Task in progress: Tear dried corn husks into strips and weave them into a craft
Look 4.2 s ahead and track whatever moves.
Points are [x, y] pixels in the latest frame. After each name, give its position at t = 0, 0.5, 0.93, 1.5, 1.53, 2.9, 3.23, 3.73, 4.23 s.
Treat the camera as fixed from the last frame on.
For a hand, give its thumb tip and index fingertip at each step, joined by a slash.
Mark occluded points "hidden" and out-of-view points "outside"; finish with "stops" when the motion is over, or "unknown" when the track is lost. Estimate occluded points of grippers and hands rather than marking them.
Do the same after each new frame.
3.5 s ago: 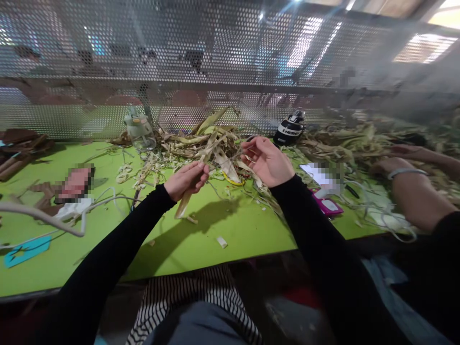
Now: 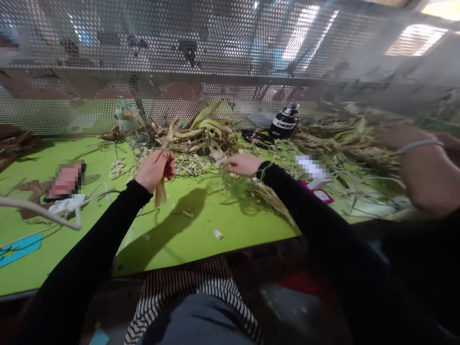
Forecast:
pale dried corn husk bundle: [164, 165] [148, 190] [165, 175] [178, 154] [179, 154] [171, 184] [150, 176] [144, 167] [140, 193]
tangle of thin green twine: [241, 187] [189, 164] [186, 171] hidden hidden hidden [183, 171] stops
left hand: [170, 152]/[173, 159] [161, 168]/[162, 180] [174, 160]/[176, 167] [181, 135]/[184, 141] [183, 135]/[186, 142] [196, 178]/[188, 181] [171, 165]/[165, 167] [156, 156]/[153, 158] [153, 183]/[151, 190]
right hand: [215, 156]/[217, 156] [180, 115]/[178, 117] [201, 84]/[193, 85] [206, 126]/[202, 119] [207, 130]/[203, 122] [232, 144]/[240, 137] [282, 119]/[294, 118] [270, 135]/[279, 140] unknown

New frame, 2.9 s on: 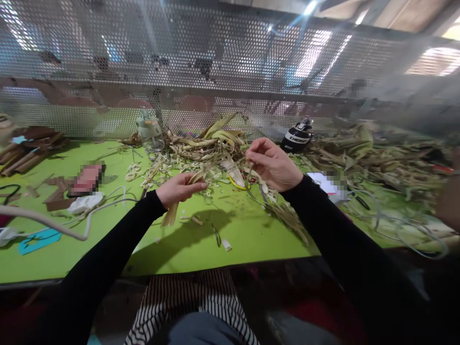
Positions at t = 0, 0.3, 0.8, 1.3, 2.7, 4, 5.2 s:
pale dried corn husk bundle: [184, 190] [165, 181] [161, 172] [155, 196] [172, 191] [166, 187] [191, 201]
left hand: [209, 186]/[201, 188] [186, 172]/[179, 173] [174, 162]/[170, 164] [169, 188]/[166, 194] [183, 176]/[178, 180] [175, 176]/[173, 178] [200, 183]/[203, 191]
right hand: [247, 156]/[255, 150] [297, 136]/[309, 136] [283, 150]/[293, 155] unknown

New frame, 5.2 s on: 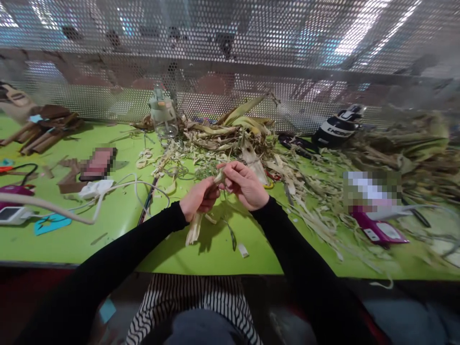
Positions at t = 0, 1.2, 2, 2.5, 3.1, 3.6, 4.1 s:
pale dried corn husk bundle: [206, 199] [206, 200] [193, 186] [201, 199] stops
left hand: [218, 179]/[221, 188] [220, 185]/[222, 188] [201, 165]/[201, 171] [216, 177]/[213, 189] [217, 176]/[212, 187] [223, 176]/[217, 189] [212, 170]/[212, 179]
right hand: [226, 168]/[226, 171] [218, 172]/[220, 174] [234, 167]/[235, 170] [214, 177]/[215, 178] [212, 179]/[217, 176] [220, 173]/[222, 173] [216, 176]/[219, 180]

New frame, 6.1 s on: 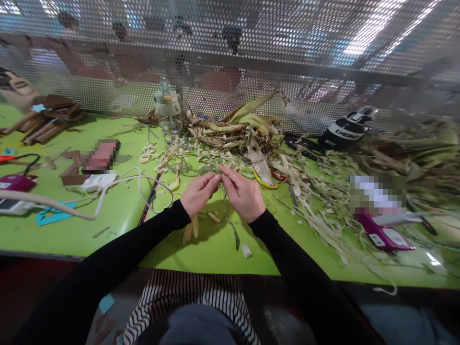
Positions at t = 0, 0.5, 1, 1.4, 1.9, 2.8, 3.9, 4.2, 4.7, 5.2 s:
pale dried corn husk bundle: [201, 201] [203, 202] [204, 202] [203, 203] [226, 188] [217, 185] [225, 188] [221, 180] [237, 207] [209, 194]
right hand: [223, 177]/[216, 166] [226, 176]/[226, 158] [223, 176]/[221, 175] [221, 178]/[219, 176] [230, 182]/[237, 189] [230, 181]/[230, 187] [230, 188]/[232, 195] [222, 188]/[217, 185] [237, 184]/[229, 181] [221, 198]/[219, 201]

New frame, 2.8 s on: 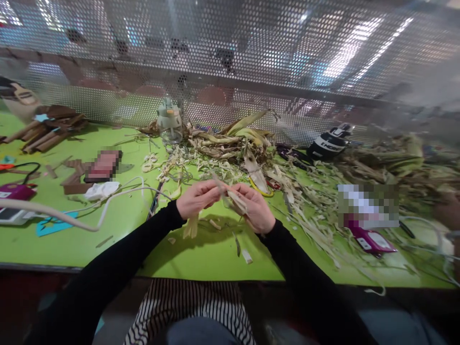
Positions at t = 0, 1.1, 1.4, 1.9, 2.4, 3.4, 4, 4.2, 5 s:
pale dried corn husk bundle: [219, 194] [226, 196] [223, 188] [240, 213] [210, 202] [215, 208] [218, 207] stops
left hand: [226, 187]/[230, 195] [224, 193]/[219, 198] [223, 180]/[227, 184] [233, 195]/[241, 200] [219, 199]/[220, 201] [225, 203]/[218, 200] [231, 213]/[223, 209] [229, 210]/[220, 205] [227, 196]/[218, 189]
right hand: [231, 189]/[231, 195] [231, 196]/[233, 203] [223, 196]/[218, 193] [239, 193]/[231, 190] [221, 206]/[220, 209] [225, 207]/[227, 209] [233, 196]/[233, 192] [232, 207]/[230, 205] [224, 209]/[223, 203]

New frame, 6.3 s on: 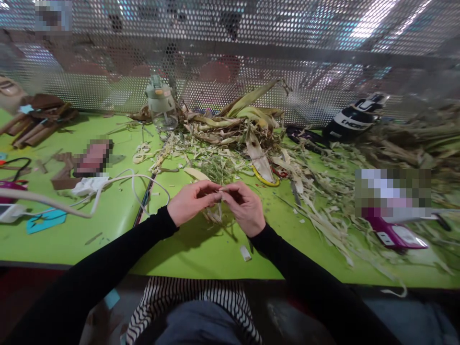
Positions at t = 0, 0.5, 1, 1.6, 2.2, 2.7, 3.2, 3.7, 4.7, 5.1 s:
left hand: [223, 195]/[225, 192] [222, 193]/[216, 195] [221, 192]/[215, 196] [227, 207]/[222, 214] [221, 195]/[217, 205] [221, 192]/[218, 196] [221, 191]/[216, 193] [218, 192]/[213, 192] [221, 190]/[214, 190] [215, 182]/[210, 183]
right hand: [221, 192]/[221, 192] [230, 182]/[226, 183] [233, 182]/[230, 184] [222, 185]/[215, 182] [223, 194]/[223, 197] [222, 195]/[220, 198] [221, 195]/[222, 192] [224, 190]/[221, 193] [227, 195]/[226, 196] [229, 191]/[227, 194]

